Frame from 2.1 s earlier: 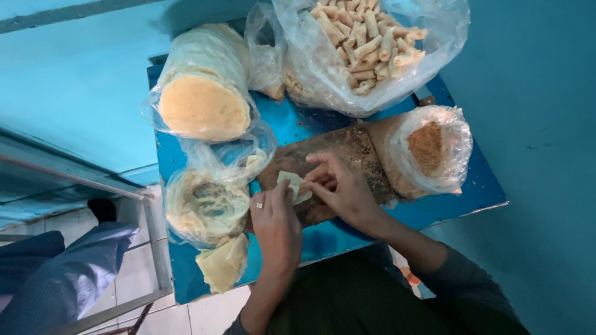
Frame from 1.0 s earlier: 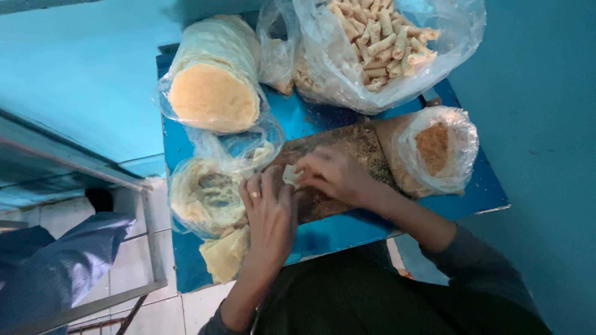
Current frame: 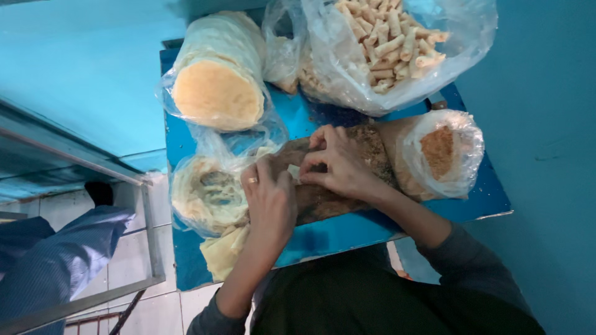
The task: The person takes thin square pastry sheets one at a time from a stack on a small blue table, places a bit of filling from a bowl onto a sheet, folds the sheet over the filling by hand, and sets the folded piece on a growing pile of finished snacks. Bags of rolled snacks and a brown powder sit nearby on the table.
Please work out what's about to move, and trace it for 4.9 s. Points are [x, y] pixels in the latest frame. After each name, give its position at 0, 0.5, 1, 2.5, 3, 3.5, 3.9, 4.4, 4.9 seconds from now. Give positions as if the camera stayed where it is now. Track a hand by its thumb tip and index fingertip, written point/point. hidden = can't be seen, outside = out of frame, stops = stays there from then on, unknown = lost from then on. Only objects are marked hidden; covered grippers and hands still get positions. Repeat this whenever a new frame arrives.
small rolled pastry wrapper: [294, 174] [295, 173] [297, 178] [291, 191] [394, 53] [374, 75] [316, 221] [218, 232] [246, 225]
left hand: [286, 184]/[287, 176] [287, 188]/[286, 178] [289, 196]/[290, 177] [206, 232]/[197, 228] unknown
right hand: [303, 181]/[307, 174] [304, 183]/[305, 175] [305, 188]/[307, 176] [299, 194]/[303, 187] [405, 66]/[402, 45] [382, 70]/[365, 59] [325, 209]/[300, 186] [280, 179]/[246, 176] [283, 179]/[274, 187]

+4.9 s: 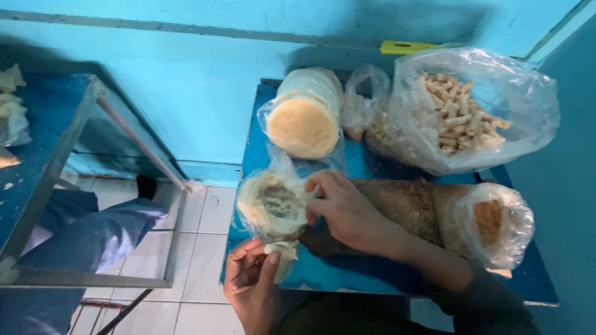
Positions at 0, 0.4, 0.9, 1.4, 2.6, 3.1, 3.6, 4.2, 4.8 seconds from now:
small rolled pastry wrapper: [277, 249] [319, 245] [339, 244] [336, 250] hidden hidden hidden hidden hidden
stack of cut pastry sheets: [283, 264] [283, 264] [283, 264] [283, 264] [283, 264] [283, 264] [283, 264] [276, 260] [324, 228]
left hand: [274, 256]/[256, 241] [315, 257]/[301, 235] [332, 251]/[318, 225] [327, 258]/[324, 239] unknown
right hand: [325, 214]/[315, 219] [363, 248]/[331, 242] [346, 265]/[360, 223] [350, 263]/[369, 261] [530, 133]/[539, 102] [506, 122]/[465, 100] [467, 113]/[477, 74] [355, 261]/[349, 243] [324, 250]/[327, 219]

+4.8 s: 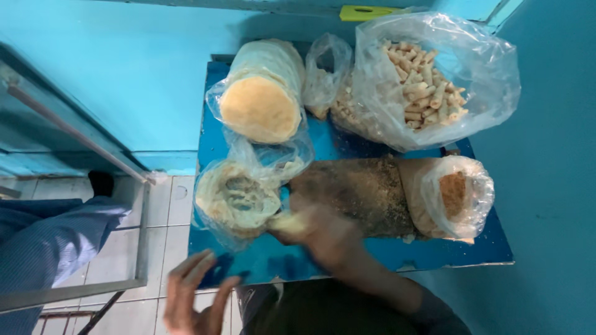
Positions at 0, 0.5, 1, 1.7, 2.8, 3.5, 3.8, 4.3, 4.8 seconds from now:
stack of cut pastry sheets: [288, 223] [347, 203] [375, 197] [376, 204] [350, 218] [368, 220] [371, 219] [354, 234] [358, 218]
small torn pastry scrap: hidden hidden hidden hidden [237, 254] [266, 147] [259, 147] [249, 171] [252, 165]
left hand: [233, 278]/[212, 258] [243, 316]/[246, 305] [221, 284]/[222, 273] [224, 211]/[229, 198] [226, 257]/[227, 241] [260, 149]/[272, 134] [250, 141]/[273, 125] [241, 157]/[255, 154] [235, 150]/[259, 124]
right hand: [298, 234]/[297, 204] [353, 210]/[357, 176] [374, 195]/[387, 161] [366, 195]/[377, 164] [343, 221]/[349, 184] [353, 217]/[363, 181] [351, 217]/[359, 182] [332, 232]/[332, 193] [340, 219]/[347, 176]

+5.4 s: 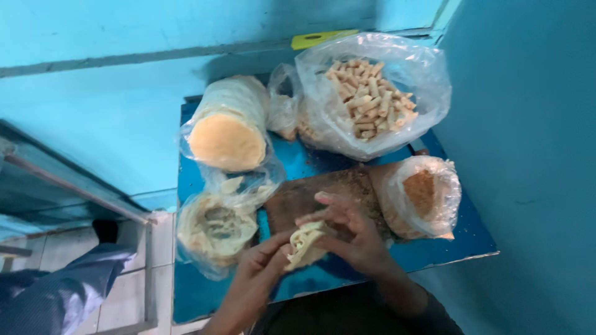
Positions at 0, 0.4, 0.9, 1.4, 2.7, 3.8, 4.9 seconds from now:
stack of cut pastry sheets: [308, 245] [307, 235] [303, 229] [309, 234] [299, 240] [227, 294] [224, 296]
thin bundle of cut pastry sheets: hidden hidden hidden hidden [328, 237] [312, 256] [310, 247]
left hand: [288, 246]/[296, 228] [290, 245]/[293, 229] [306, 250]/[296, 237] [300, 252]/[292, 243] [301, 249]/[288, 225] [223, 302]/[207, 285] [277, 252]/[275, 228]
right hand: [320, 242]/[324, 196] [312, 258]/[320, 223] [323, 257]/[329, 210] [331, 242]/[335, 204] [339, 236]/[345, 210] [332, 250]/[332, 220] [320, 252]/[309, 232]

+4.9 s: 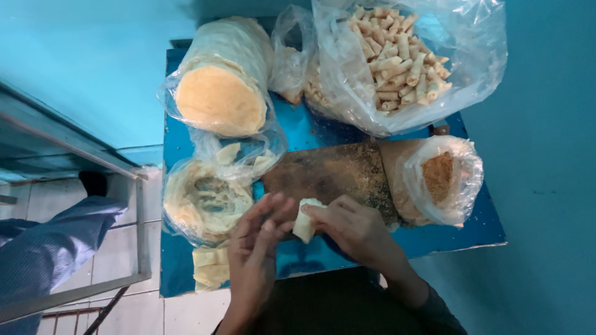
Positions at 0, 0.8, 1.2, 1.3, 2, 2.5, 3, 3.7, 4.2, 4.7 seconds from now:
thin bundle of cut pastry sheets: [307, 220] [312, 230] [312, 221] [302, 216] [308, 220] [308, 217] [309, 220] [242, 235] [262, 234] [271, 230]
single thin pastry sheet: hidden hidden hidden hidden hidden hidden hidden [334, 193] [300, 194] [299, 199]
left hand: [273, 223]/[271, 197] [297, 229]/[302, 219] [296, 230]/[300, 213] [298, 231]/[299, 213] [300, 233]/[301, 219] [303, 234]/[301, 219] [296, 232]/[295, 224] [230, 252]/[223, 248] [249, 245]/[246, 238] [263, 240]/[261, 231]
right hand: [318, 225]/[308, 205] [325, 216]/[333, 179] [320, 228]/[325, 198] [319, 234]/[324, 203] [322, 232]/[328, 214] [322, 228]/[327, 212] [333, 221]/[341, 204] [330, 210]/[334, 196] [325, 195]/[318, 173] [313, 210]/[316, 192]

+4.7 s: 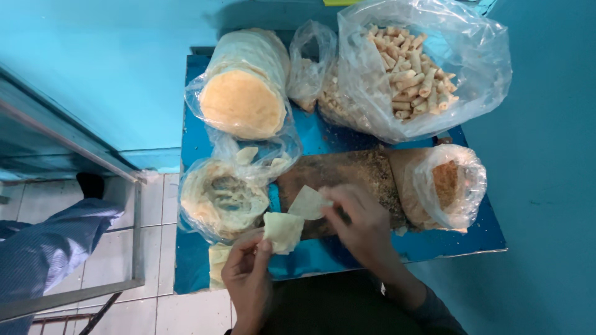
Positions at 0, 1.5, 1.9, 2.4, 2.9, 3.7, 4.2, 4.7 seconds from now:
thin bundle of cut pastry sheets: [282, 232] [273, 261] [263, 261] [250, 261] stops
left hand: [267, 245]/[265, 236] [263, 268]/[263, 252] [297, 253]/[290, 235] [296, 251]/[301, 228] [289, 247]/[293, 222] [318, 236]/[314, 220] [311, 241]/[310, 219] [318, 242]/[306, 218]
right hand: [320, 215]/[324, 198] [317, 225]/[314, 213] [321, 215]/[321, 195] [323, 205]/[317, 187] [330, 215]/[327, 194] [245, 193]/[245, 188] [237, 203]/[240, 201] [311, 192]/[288, 190]

